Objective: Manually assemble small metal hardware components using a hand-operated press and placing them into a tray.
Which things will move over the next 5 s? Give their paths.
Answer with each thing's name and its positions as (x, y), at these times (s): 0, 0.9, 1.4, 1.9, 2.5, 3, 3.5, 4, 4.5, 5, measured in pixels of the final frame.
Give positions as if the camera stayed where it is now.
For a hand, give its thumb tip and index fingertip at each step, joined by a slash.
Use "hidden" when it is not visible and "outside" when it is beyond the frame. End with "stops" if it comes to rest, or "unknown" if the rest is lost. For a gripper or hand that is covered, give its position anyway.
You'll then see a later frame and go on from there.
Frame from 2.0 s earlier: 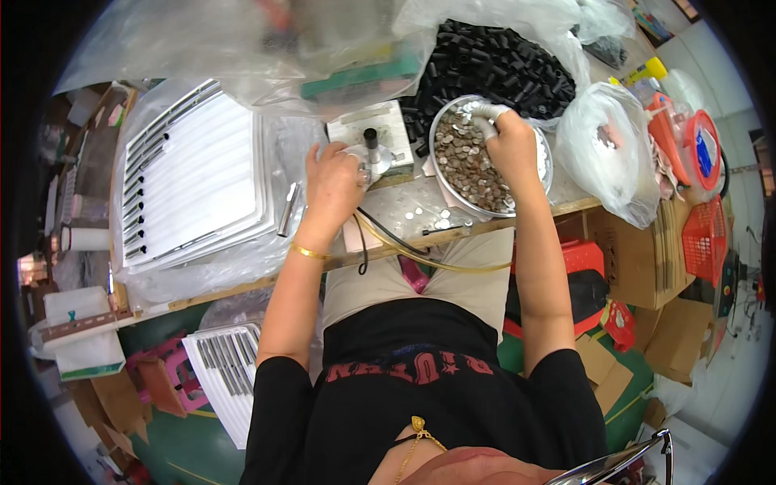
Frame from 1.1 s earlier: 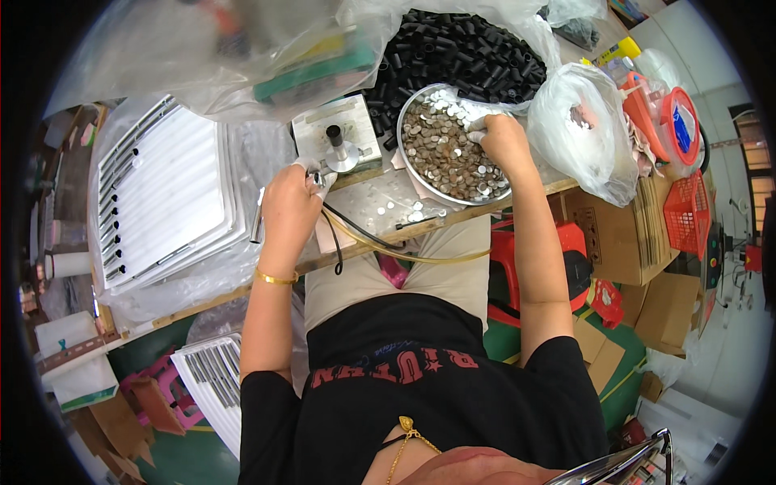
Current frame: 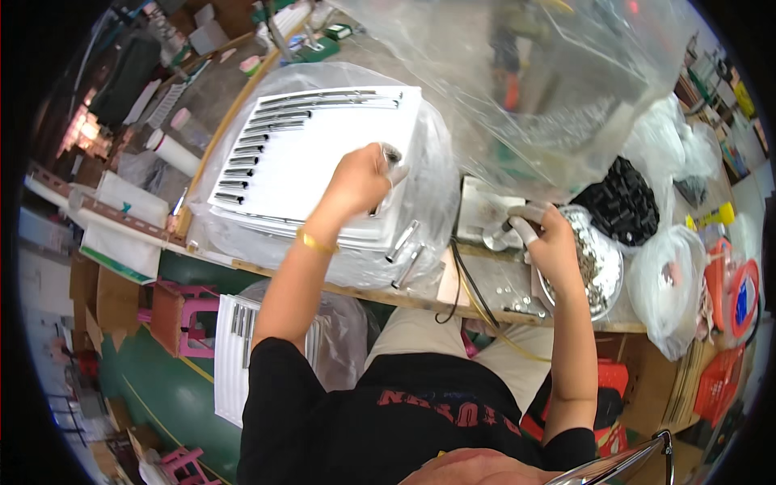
small bunch of silver tubes: (389, 160) (362, 93) (411, 236) (449, 246) (447, 210) (448, 209) (462, 242) (426, 242) (267, 352) (248, 372)
silver metal tube: (403, 240) (403, 240) (403, 240) (403, 240) (403, 240) (403, 240) (403, 240) (384, 262) hidden hidden
silver metal tube: (409, 267) (409, 267) (409, 267) (447, 267) hidden hidden hidden hidden hidden hidden
silver metal tube: hidden hidden (445, 229) (476, 214) (505, 201) (489, 202) stops
left hand: (396, 170)/(392, 162) (350, 97)/(354, 93) (437, 239)/(436, 225) (476, 239)/(480, 243) (471, 211)/(466, 199) (471, 207)/(465, 191) (473, 244)/(458, 232) (423, 254)/(423, 248) (282, 361)/(269, 353) (256, 393)/(251, 385)
right hand: (512, 223)/(511, 212) (527, 222)/(524, 209) (525, 217)/(518, 205) (522, 233)/(528, 215) (488, 214)/(494, 197) (490, 220)/(505, 192) (487, 223)/(502, 196) (457, 259)/(449, 245) (459, 241)/(454, 226) (465, 244)/(461, 229)

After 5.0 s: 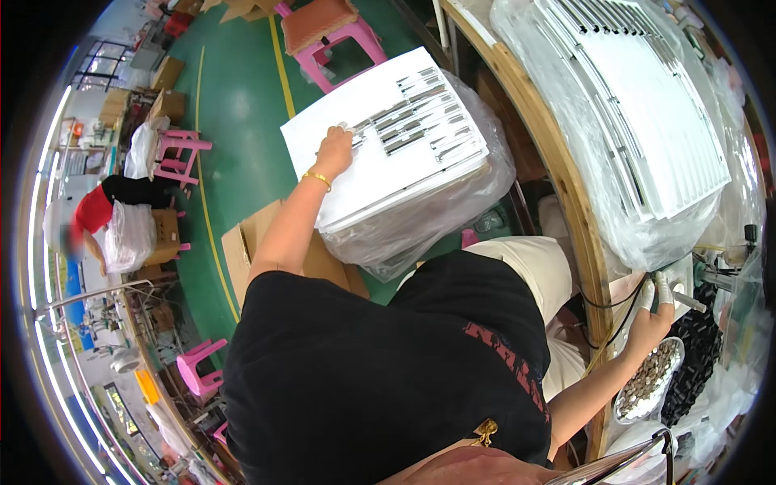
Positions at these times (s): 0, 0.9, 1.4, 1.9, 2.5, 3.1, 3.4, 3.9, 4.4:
bunch of silver tubes with black tips: hidden hidden hidden hidden hidden hidden (697, 119) (646, 274) (629, 257)
black plastic sleeve: hidden hidden hidden hidden hidden (685, 344) (691, 337) (701, 295) (699, 303)
left hand: (346, 147)/(350, 136) (339, 140)/(329, 131) (358, 115)/(345, 100) (676, 83)/(692, 95) (693, 107)/(701, 115) (708, 120)/(715, 122) (707, 118)/(706, 108) (653, 261)/(656, 274) (639, 253)/(642, 254)
right hand: (652, 286)/(660, 276) (642, 296)/(651, 288) (633, 317)/(645, 309) (626, 348)/(641, 342) (671, 348)/(678, 344) (680, 333)/(687, 334) (676, 333)/(686, 331) (691, 284)/(698, 282) (647, 394)/(649, 394)

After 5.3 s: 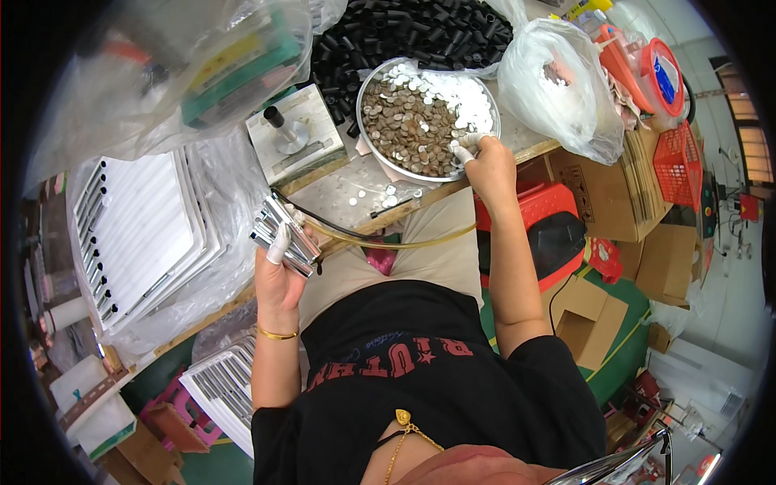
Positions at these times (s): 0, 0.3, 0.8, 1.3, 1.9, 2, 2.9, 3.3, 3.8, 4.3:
bunch of silver tubes with black tips: (285, 235) (283, 236) (293, 225) (286, 222) (273, 213) (280, 203) (294, 147) (287, 162) (300, 160) (278, 187)
silver metal tube: hidden hidden hidden hidden (270, 196) (273, 199) (323, 134) (337, 191) (326, 180) (326, 180)
left hand: (280, 229)/(288, 212) (281, 228)/(285, 211) (297, 215)/(298, 199) (291, 210)/(297, 198) (285, 194)/(284, 182) (295, 190)/(294, 179) (306, 149)/(285, 145) (297, 163)/(280, 160) (300, 164)/(288, 163) (295, 185)/(268, 165)
right hand: (456, 150)/(463, 148) (459, 148)/(462, 143) (339, 111)/(337, 96) (287, 105)/(282, 89) (313, 119)/(294, 100) (316, 167)/(283, 162) (316, 81)/(312, 75) (368, 180)/(363, 168) (313, 121)/(311, 115) (311, 114)/(306, 104)

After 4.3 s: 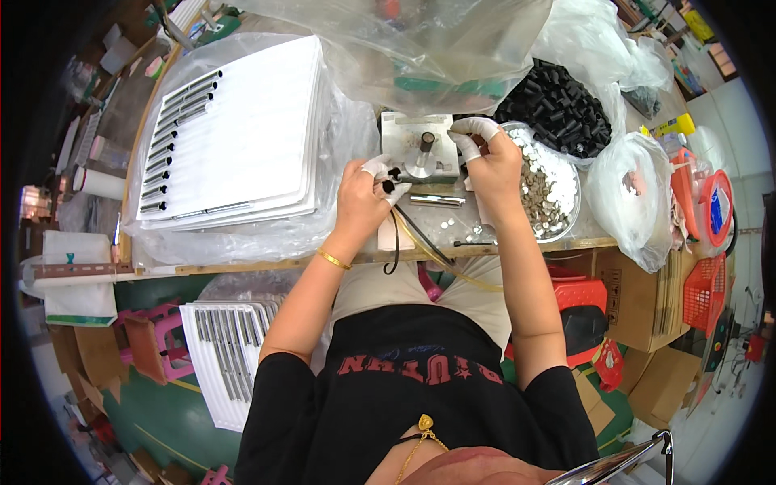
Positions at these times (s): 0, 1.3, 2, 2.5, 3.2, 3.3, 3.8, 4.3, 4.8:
bunch of silver tubes with black tips: (389, 182) (416, 168) (419, 173) (418, 177) (420, 180) (420, 179) (424, 173) (423, 177) (417, 182)
silver metal tube: (436, 199) (489, 124) (481, 126) (480, 126) (451, 142) (449, 140) (470, 128) (481, 128) (436, 151)
left hand: (404, 188)/(390, 159) (411, 173)/(408, 158) (422, 179)/(415, 156) (420, 182)/(416, 155) (421, 182)/(417, 154) (420, 181)/(416, 154) (424, 177)/(416, 158) (423, 179)/(420, 156) (409, 183)/(411, 169)
right hand: (452, 137)/(453, 127) (451, 140)/(457, 121) (443, 134)/(453, 120) (446, 143)/(456, 126) (433, 165)/(436, 138) (432, 164)/(437, 138) (442, 145)/(448, 120) (457, 142)/(459, 121) (426, 166)/(435, 148)

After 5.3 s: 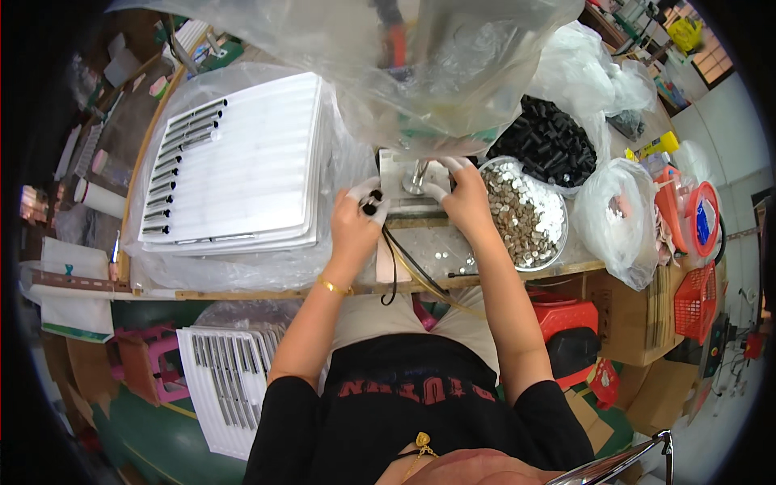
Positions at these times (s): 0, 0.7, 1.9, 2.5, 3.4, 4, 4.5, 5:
clear plastic cover bag: (418, 67) outside (420, 99) stops
bunch of silver tubes with black tips: (371, 202) hidden (395, 175) (412, 209) (358, 242) (394, 208) (405, 188) (414, 201)

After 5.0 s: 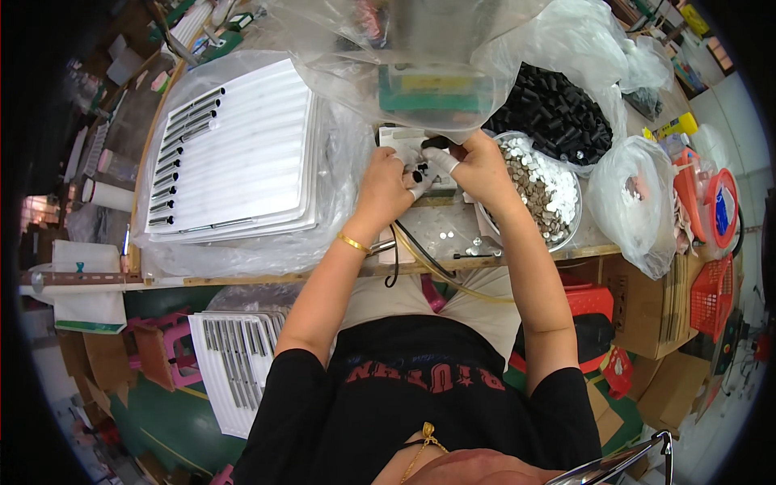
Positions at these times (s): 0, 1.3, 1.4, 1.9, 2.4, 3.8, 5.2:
bunch of silver tubes with black tips: (417, 173) (375, 205) (380, 203) (371, 200) (373, 208) (392, 182) (412, 174)
silver metal tube: hidden hidden hidden hidden hidden (495, 140) (421, 151)
left hand: (422, 178)/(412, 163) (392, 201)/(384, 195) (397, 200)/(386, 191) (393, 196)/(383, 190) (390, 197)/(388, 198) (418, 193)/(405, 169) (429, 181)/(405, 170)
right hand: (431, 153)/(433, 130) (535, 188)/(533, 176) (535, 187)/(534, 177) (525, 172)/(525, 165) (455, 164)/(432, 146) (464, 160)/(470, 145) (476, 135)/(478, 130)

